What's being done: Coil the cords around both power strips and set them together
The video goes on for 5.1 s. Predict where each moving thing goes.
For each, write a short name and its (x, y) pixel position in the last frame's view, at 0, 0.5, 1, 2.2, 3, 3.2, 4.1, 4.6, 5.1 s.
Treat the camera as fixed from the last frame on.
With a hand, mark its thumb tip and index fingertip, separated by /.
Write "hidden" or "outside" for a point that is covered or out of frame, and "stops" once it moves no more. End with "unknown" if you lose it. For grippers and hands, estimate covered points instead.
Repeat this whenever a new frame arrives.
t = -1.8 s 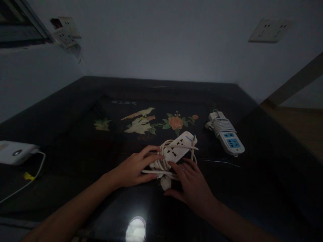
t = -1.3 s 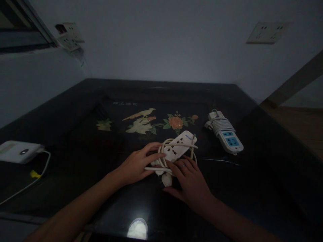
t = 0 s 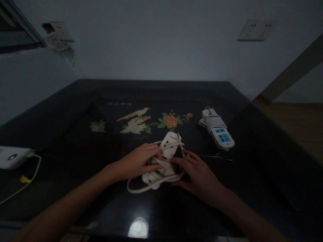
white power strip with cord: (163, 158) (162, 159) (162, 159) (162, 159) (166, 163) (163, 163) (154, 166) (156, 164) (150, 163)
left hand: (163, 167)/(159, 163) (133, 126)/(137, 130) (133, 127)/(131, 125) (151, 147)/(153, 147) (160, 161)/(165, 147) (161, 165)/(163, 142) (153, 150)/(156, 140) (152, 150)/(153, 137) (153, 146)/(152, 132)
right hand: (174, 179)/(170, 162) (181, 173)/(170, 166) (173, 191)/(171, 176) (196, 145)/(191, 139) (181, 149)/(179, 139) (177, 147)/(175, 137) (125, 145)/(116, 140) (147, 119)/(152, 120) (229, 121)/(233, 122)

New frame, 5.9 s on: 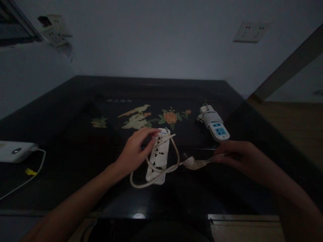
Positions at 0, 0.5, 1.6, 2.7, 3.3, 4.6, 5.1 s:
white power strip with cord: (158, 155) (161, 151) (162, 150) (162, 157) (162, 159) (169, 153) (169, 152)
left hand: (155, 141)/(160, 134) (175, 172)/(174, 170) (178, 171)/(179, 167) (169, 161)/(170, 150) (164, 157)/(163, 148) (73, 110)/(79, 115) unknown
right hand: (213, 159)/(215, 161) (208, 153)/(204, 154) (188, 152)/(187, 154) (186, 144)/(182, 143) (167, 144)/(160, 131) (173, 140)/(166, 127) (173, 139)/(170, 126)

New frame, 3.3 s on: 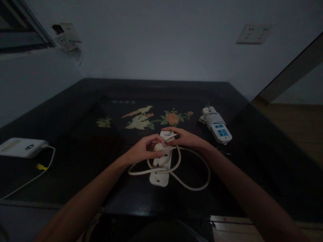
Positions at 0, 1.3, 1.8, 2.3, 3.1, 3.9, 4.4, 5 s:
white power strip with cord: (163, 158) (171, 152) (171, 152) (171, 152) (170, 152) (181, 146) (180, 144) (179, 142)
left hand: (165, 156)/(165, 147) (82, 110)/(87, 115) unknown
right hand: (168, 144)/(162, 131) (174, 140)/(168, 127) (175, 139)/(172, 127) (175, 138)/(174, 125) (175, 138)/(174, 126) (189, 132)/(189, 123) (189, 131)/(189, 119) (177, 156)/(176, 153)

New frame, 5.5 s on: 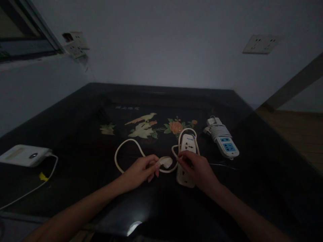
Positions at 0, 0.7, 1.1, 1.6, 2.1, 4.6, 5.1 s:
white power strip with cord: (187, 159) (189, 167) (191, 167) (192, 168) (193, 167) (176, 168) (175, 166)
left hand: (163, 164)/(161, 170) (174, 162)/(175, 160) (183, 183)/(187, 166) (193, 200)/(206, 172) (190, 200)/(198, 177) (173, 141)/(177, 135) (151, 123)/(151, 123)
right hand: (178, 160)/(177, 160) (180, 159)/(173, 149) (178, 155)/(171, 151) (178, 154)/(172, 152) (196, 122)/(191, 120) unknown

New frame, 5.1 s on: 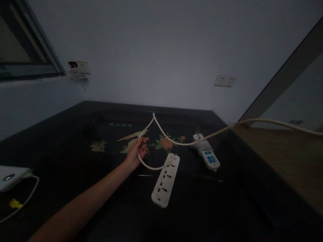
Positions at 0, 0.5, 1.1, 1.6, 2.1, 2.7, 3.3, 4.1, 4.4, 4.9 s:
left hand: (144, 139)/(144, 139) (133, 147)/(133, 147) (133, 192)/(134, 197) (148, 167)/(143, 164) (139, 166)/(133, 163) (129, 157)/(127, 159) (84, 110)/(87, 118) (95, 118)/(99, 124) (104, 126)/(108, 129) (114, 131)/(115, 136)

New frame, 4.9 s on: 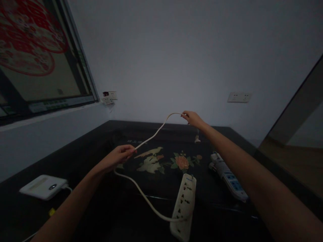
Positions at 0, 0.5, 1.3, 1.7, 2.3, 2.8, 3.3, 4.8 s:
left hand: (136, 150)/(136, 155) (131, 155)/(130, 159) outside/(171, 220) (170, 211)/(172, 211) (185, 224)/(196, 216) (163, 194)/(162, 196) (124, 154)/(123, 155) (193, 201)/(186, 180)
right hand: (180, 118)/(181, 116) (179, 138)/(178, 135) (178, 141)/(178, 137) (191, 173)/(187, 170) (197, 205)/(183, 201) (197, 211)/(190, 228) (204, 215)/(198, 231) (201, 220)/(193, 225)

